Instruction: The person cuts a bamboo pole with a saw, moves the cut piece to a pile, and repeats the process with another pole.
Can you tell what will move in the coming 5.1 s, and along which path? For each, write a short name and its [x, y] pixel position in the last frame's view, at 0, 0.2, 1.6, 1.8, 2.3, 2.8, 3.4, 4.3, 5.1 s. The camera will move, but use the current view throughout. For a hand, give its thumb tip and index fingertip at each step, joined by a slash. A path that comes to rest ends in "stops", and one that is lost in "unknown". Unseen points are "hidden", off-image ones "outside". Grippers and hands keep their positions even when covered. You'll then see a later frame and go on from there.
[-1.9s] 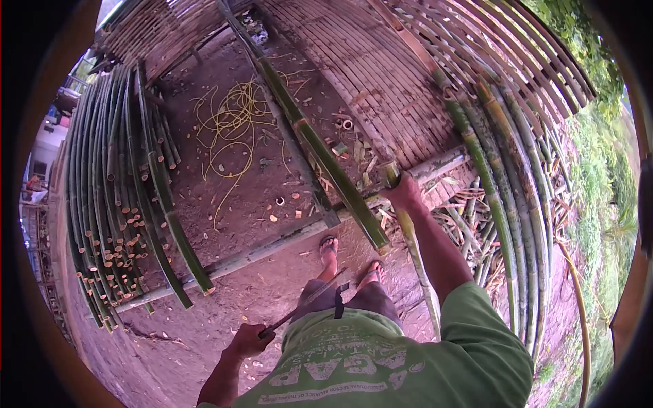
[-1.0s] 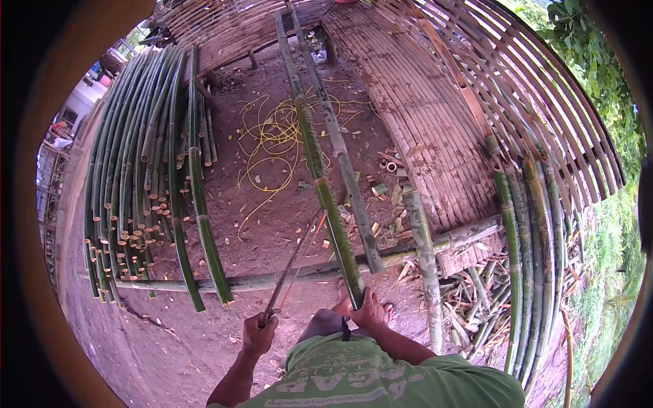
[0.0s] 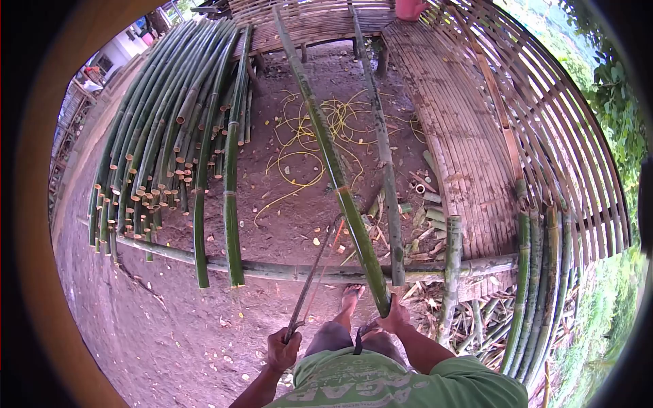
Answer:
bow saw with orange blade: [314, 273] [308, 274] [229, 252] [228, 252] [266, 270] [330, 279] [341, 278] [316, 199] [342, 219]
mottled green bamboo pole: [328, 150] [309, 151] [221, 152] [223, 147] [234, 146] stops
mottled grey-green bamboo pole: [450, 286] [450, 286] [450, 286] [450, 307] [449, 267] [423, 190] [429, 192] [393, 119] [412, 175]
left hand: [298, 334]/[296, 344] [296, 336]/[294, 346] [211, 256]/[221, 265] [214, 254]/[221, 264] [258, 297]/[260, 310] [304, 311]/[300, 324] [318, 305]/[313, 318] [304, 223]/[296, 236] [310, 251]/[302, 259]
right hand: [378, 320]/[395, 293] [381, 320]/[398, 292] [434, 365]/[461, 347] [425, 361]/[447, 350] [442, 296]/[456, 286] [411, 346]/[432, 330] [420, 341]/[432, 331] [420, 225]/[448, 211] [403, 277]/[432, 266]

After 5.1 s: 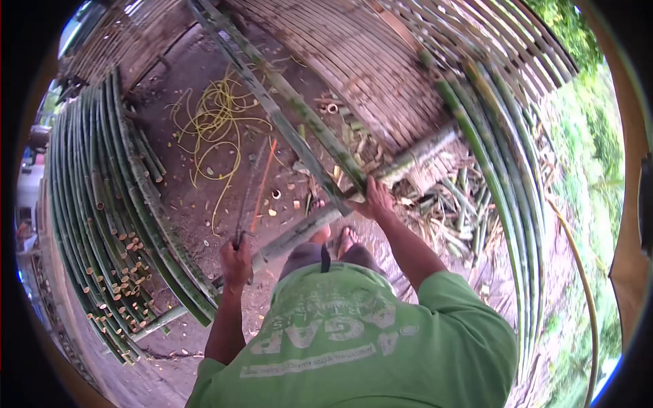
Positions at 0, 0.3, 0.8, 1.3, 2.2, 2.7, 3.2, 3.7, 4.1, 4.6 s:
bow saw with orange blade: [255, 194] [270, 207] [333, 218] [339, 221] [349, 236] [372, 222] [365, 228] [342, 243] [372, 225] [379, 216]
mottled grey-green bamboo pole: [296, 110] [296, 115] [305, 128] [292, 111] [303, 137] stops
left hand: [247, 240]/[247, 250] [257, 255]/[257, 268] [293, 262]/[283, 271] [304, 253]/[293, 256] [316, 263]/[307, 268] [339, 248]/[330, 254] [333, 256]/[324, 260] [317, 266]/[306, 270] [345, 247]/[333, 251] [360, 234]/[349, 235]
right hand: [349, 203]/[371, 177] [344, 211]/[363, 177] [382, 213]/[392, 205] [368, 207]/[376, 214] [371, 237]/[374, 231] stops

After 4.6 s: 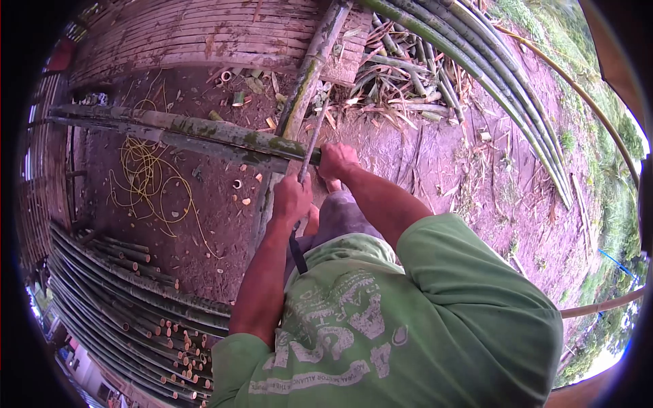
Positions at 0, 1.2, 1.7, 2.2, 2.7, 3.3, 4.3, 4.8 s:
bow saw with orange blade: [313, 141] [295, 194] [307, 171] [306, 181] [309, 216] [251, 260] [279, 348] [262, 347]
mottled grey-green bamboo pole: [196, 129] [195, 138] [192, 137] [157, 129] [157, 129] [157, 129] [158, 185] [148, 226]
short bamboo offcut: hidden hidden hidden [334, 158] [507, 93] hidden hidden hidden
left hand: [307, 173]/[299, 182] [286, 242]/[283, 243] [301, 207]/[294, 211] [304, 208]/[297, 213] [289, 272]/[277, 275] [287, 330]/[294, 335] [322, 367]/[331, 365] [315, 367]/[323, 364]
right hand: [327, 169]/[326, 161] [324, 178]/[320, 168] [322, 179]/[320, 169] [335, 167]/[340, 157] [493, 93]/[495, 92] [279, 149]/[278, 116] [297, 258]/[291, 233] [299, 243]/[287, 213]

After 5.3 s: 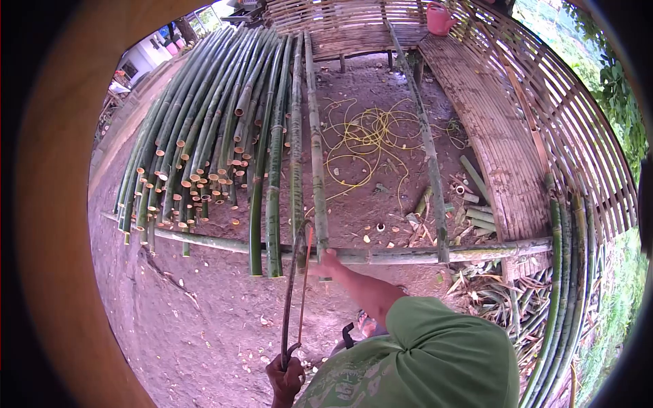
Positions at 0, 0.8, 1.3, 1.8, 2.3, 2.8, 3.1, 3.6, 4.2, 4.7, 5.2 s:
bow saw with orange blade: [297, 294] [372, 290] [444, 270] [475, 264] [468, 255] [439, 223] [425, 216] [445, 218] [499, 217] [511, 169] [504, 184]
long glossy green bamboo pole: [555, 291] [555, 291] [569, 324] [560, 314] [544, 320] [510, 237] [490, 161] [487, 174] [473, 212] [510, 180] [510, 196]
left hand: [293, 360]/[297, 370] [349, 318]/[350, 324] [433, 282]/[429, 291] [468, 279]/[464, 289] [460, 272]/[453, 284] [428, 252]/[421, 262] [421, 252]/[414, 262] [441, 256]/[436, 268] [490, 248]/[480, 253] [503, 197]/[493, 199] [485, 219]/[483, 216]
right hand: [314, 270]/[329, 245] [469, 342]/[474, 344] [546, 323]/[558, 318] [539, 324]/[547, 320] [521, 335]/[529, 329] [500, 291]/[507, 281] [487, 115]/[497, 112] [515, 295]/[525, 279] [477, 369]/[482, 360] [498, 311]/[513, 293] [498, 328]/[502, 319]

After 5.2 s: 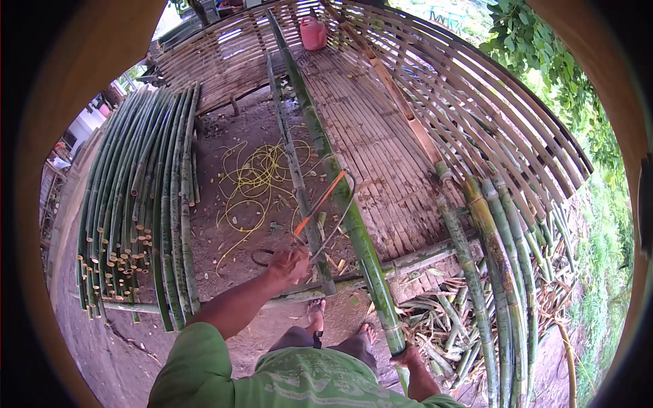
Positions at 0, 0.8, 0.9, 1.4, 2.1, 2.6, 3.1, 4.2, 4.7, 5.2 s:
bow saw with orange blade: [324, 214] [314, 207] [308, 202] [294, 245] [333, 288] [339, 300] [332, 334] [340, 340] [365, 331] [354, 338]
long glossy green bamboo pole: [352, 219] [346, 227] [338, 223] [338, 255] [342, 271] [343, 283] [346, 303] stops
left hand: [302, 261]/[299, 259] [304, 244]/[302, 242] [300, 240]/[298, 238] [257, 273]/[252, 275] [292, 301]/[286, 302] [298, 314]/[290, 315] [293, 347]/[282, 346] [302, 359]/[296, 355] [337, 347]/[329, 344] [324, 352]/[318, 350]
right hand: [387, 360]/[399, 346] [376, 349]/[391, 335] [368, 344]/[384, 332] [347, 322]/[361, 318] [348, 324]/[359, 317] [350, 335]/[363, 326] [350, 355]/[364, 346] [349, 351]/[359, 343] [349, 350]/[364, 344] [345, 353]/[357, 343]

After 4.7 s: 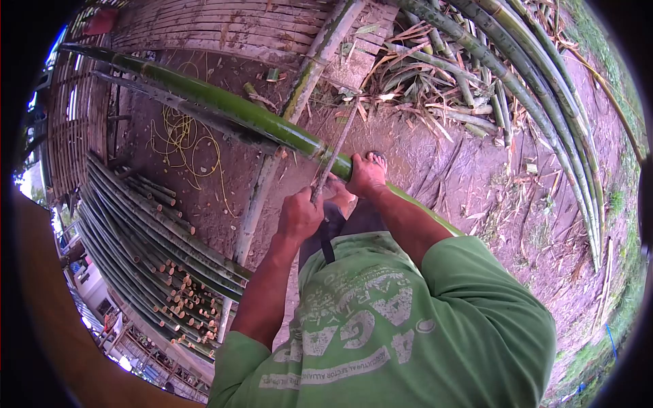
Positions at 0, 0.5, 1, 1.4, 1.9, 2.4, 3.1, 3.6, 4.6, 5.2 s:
bow saw with orange blade: [335, 151] [327, 170] [314, 187] [320, 174] [309, 198] [310, 200] [324, 171] [309, 198] [306, 202] [323, 170]
left hand: [319, 195]/[311, 198] [308, 215]/[301, 217] [296, 240]/[288, 242] [304, 222]/[297, 222] [291, 256]/[285, 255] [292, 250]/[286, 252] [310, 213]/[302, 213] [295, 252]/[289, 250] [291, 259]/[283, 252] [317, 205]/[309, 204]
right hand: [351, 181]/[362, 161] [351, 187]/[356, 166] [351, 184]/[354, 162] [351, 179]/[354, 157] [350, 185]/[353, 164] [351, 183]/[355, 163] [353, 181]/[357, 162] [350, 186]/[355, 165] [351, 187]/[355, 164] [337, 181]/[347, 159]

